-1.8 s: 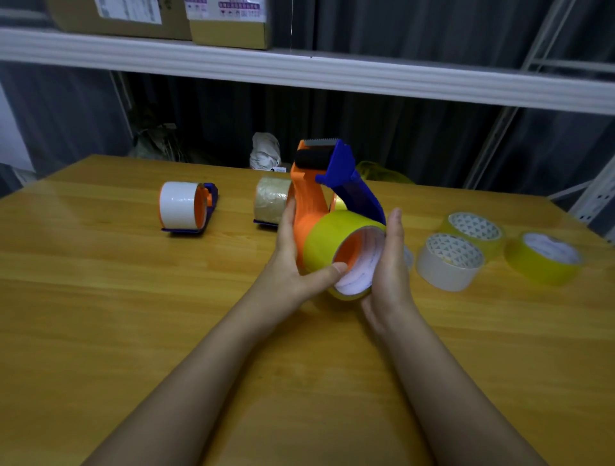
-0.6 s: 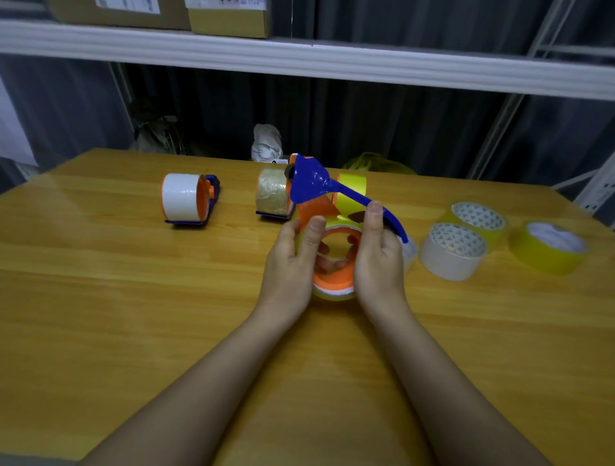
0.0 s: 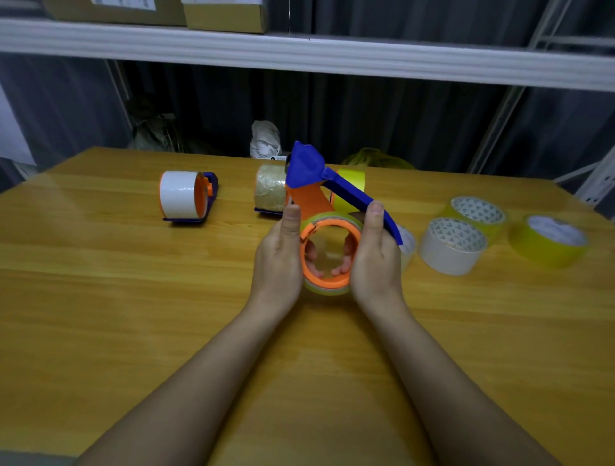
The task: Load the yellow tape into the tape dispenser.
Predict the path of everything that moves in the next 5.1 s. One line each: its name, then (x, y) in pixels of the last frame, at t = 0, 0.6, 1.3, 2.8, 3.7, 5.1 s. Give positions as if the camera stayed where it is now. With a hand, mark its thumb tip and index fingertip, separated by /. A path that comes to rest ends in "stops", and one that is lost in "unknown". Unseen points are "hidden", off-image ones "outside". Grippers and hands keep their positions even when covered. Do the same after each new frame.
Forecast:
yellow tape roll: (330, 254) (306, 232) (319, 253) (324, 258) (327, 259) (305, 265)
orange and blue tape dispenser: (325, 204) (327, 192) (312, 248) (313, 253) (313, 253) (315, 279)
left hand: (291, 200)/(315, 243) (289, 188)/(314, 208) (315, 238)/(321, 241) (321, 232)/(326, 237) (322, 228)/(322, 236) (307, 221)/(310, 256)
right hand: (377, 201)/(337, 225) (345, 203)/(324, 242) (311, 262)/(310, 209) (314, 243)/(322, 236) (313, 249)/(325, 236) (320, 246)/(300, 221)

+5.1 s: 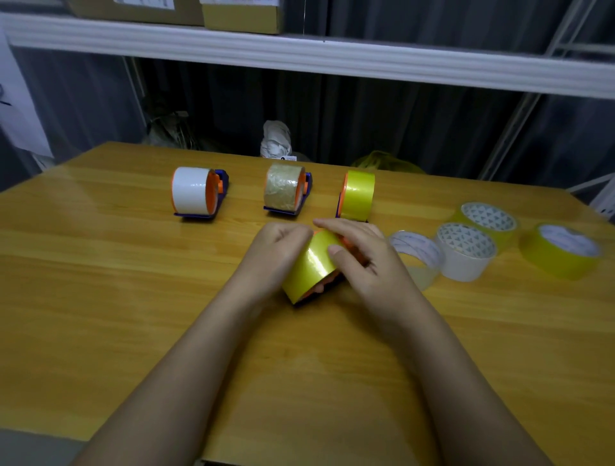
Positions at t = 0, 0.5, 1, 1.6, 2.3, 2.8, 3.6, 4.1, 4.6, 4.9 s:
yellow tape roll: (312, 264) (322, 234) (319, 237) (321, 241) (325, 252) (329, 256) (327, 253) (328, 253) (326, 250) (323, 250)
orange and blue tape dispenser: (322, 279) (334, 269) (328, 289) (327, 296) (331, 307) (335, 312) (334, 308) stops
left hand: (316, 220)/(318, 255) (299, 192)/(323, 196) (342, 238)/(311, 179) (343, 256)/(323, 200) (344, 268)/(330, 212) (350, 273)/(337, 215) (349, 270)/(332, 211) (350, 270)/(335, 210) (348, 262)/(332, 205) (344, 257)/(327, 204)
right hand: (328, 246)/(309, 220) (343, 218)/(345, 220) (340, 222)/(352, 220) (353, 216)/(338, 199) (349, 223)/(341, 218) (354, 222)/(349, 223) (347, 226)/(347, 226) (355, 224)/(352, 227) (358, 219)/(353, 224) (357, 219)/(352, 223)

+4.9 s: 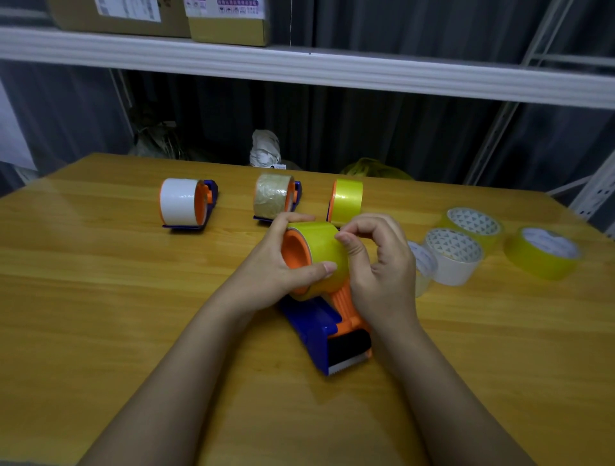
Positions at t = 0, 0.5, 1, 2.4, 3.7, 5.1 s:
yellow tape roll: (313, 259) (312, 261) (310, 257) (289, 266) (287, 266) (292, 244)
orange and blue tape dispenser: (325, 315) (323, 311) (322, 309) (312, 288) (314, 283) (321, 230)
left hand: (333, 267)/(316, 214) (327, 257)/(315, 223) (329, 249)/(308, 219) (292, 225)/(298, 230) (282, 223)/(293, 231) (304, 234)/(292, 234)
right hand: (345, 229)/(341, 232) (343, 229)/(343, 230) (347, 223)/(348, 223) (324, 240)/(332, 224) (345, 243)/(351, 255) (372, 215)/(339, 229)

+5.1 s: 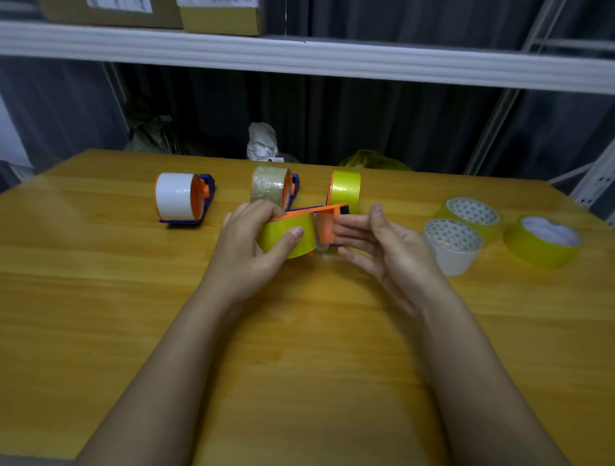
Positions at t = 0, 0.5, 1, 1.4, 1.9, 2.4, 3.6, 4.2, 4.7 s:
yellow tape roll: (287, 235) (295, 235) (296, 234) (295, 232) (295, 232) (294, 231) (299, 236) (301, 237) (304, 236)
orange and blue tape dispenser: (317, 221) (313, 211) (314, 208) (310, 205) (307, 202) (304, 200) (319, 211) (327, 217) (329, 210)
left hand: (300, 225)/(287, 225) (309, 228)/(294, 227) (313, 227)/(295, 225) (311, 225)/(293, 224) (311, 226)/(291, 222) (310, 225)/(290, 222) (314, 227)/(297, 224) (312, 230)/(299, 227) (312, 234)/(306, 226)
right hand: (368, 205)/(336, 220) (338, 222)/(320, 226) (321, 239)/(322, 233) (323, 236)/(330, 232) (316, 246)/(320, 219) (323, 237)/(317, 233) (344, 226)/(347, 225) (359, 220)/(367, 220) (365, 217)/(371, 217)

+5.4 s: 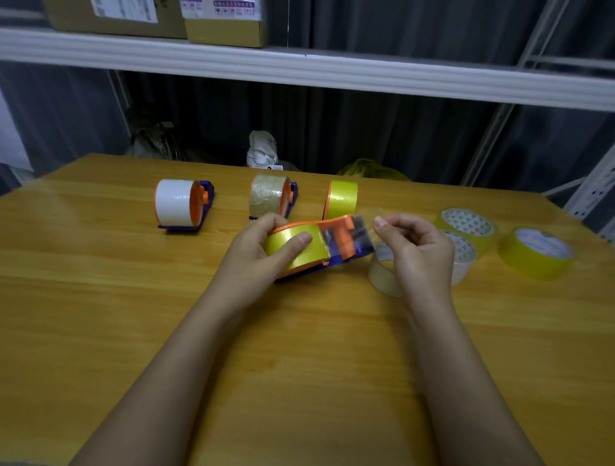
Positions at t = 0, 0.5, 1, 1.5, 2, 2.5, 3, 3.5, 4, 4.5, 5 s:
yellow tape roll: (295, 248) (291, 246) (292, 238) (294, 239) (293, 239) (296, 242) (296, 242) (256, 255) (228, 276) (233, 280) (236, 283)
orange and blue tape dispenser: (325, 245) (321, 244) (318, 218) (324, 215) (324, 215) (328, 219) (328, 218) (290, 271) (266, 289) (269, 289) (272, 294)
left hand: (310, 234)/(297, 237) (290, 232)/(292, 235) (308, 227)/(288, 227) (307, 228)/(288, 227) (304, 229)/(288, 226) (306, 229)/(290, 226) (304, 228)/(293, 229) (272, 217)/(255, 235) (255, 232)/(252, 223) (291, 254)/(293, 252) (294, 266)/(295, 266)
right hand: (377, 217)/(382, 219) (387, 216)/(392, 217) (382, 225)/(386, 228) (381, 226)/(385, 230) (383, 224)/(385, 228) (384, 222)/(386, 224) (384, 222)/(385, 223) (346, 244)/(348, 245) (318, 266)/(320, 260) stops

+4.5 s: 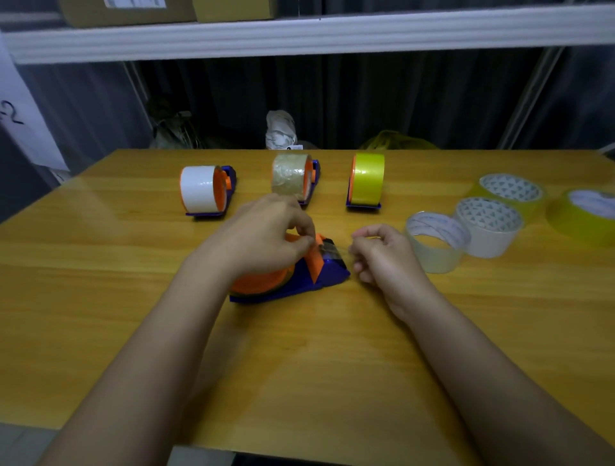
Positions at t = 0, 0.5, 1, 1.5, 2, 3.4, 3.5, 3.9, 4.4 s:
orange and blue tape dispenser: (298, 270) (302, 276) (302, 275) (302, 275) (304, 275) (304, 276) (305, 275) (306, 269) (316, 248)
left hand: (319, 234)/(320, 231) (323, 246)/(323, 246) (323, 249)/(325, 248) (326, 242)/(326, 244) (331, 251)/(325, 245) (328, 254)/(322, 226) (328, 253)/(322, 225) (319, 234)/(315, 221) (342, 267)/(310, 215)
right hand: (350, 244)/(348, 235) (349, 248)/(346, 238) (350, 258)/(343, 248) (347, 249)/(345, 241) (342, 241)/(343, 238) (346, 246)/(348, 232) (348, 246)/(349, 232) (347, 245)/(340, 248) (362, 226)/(362, 232)

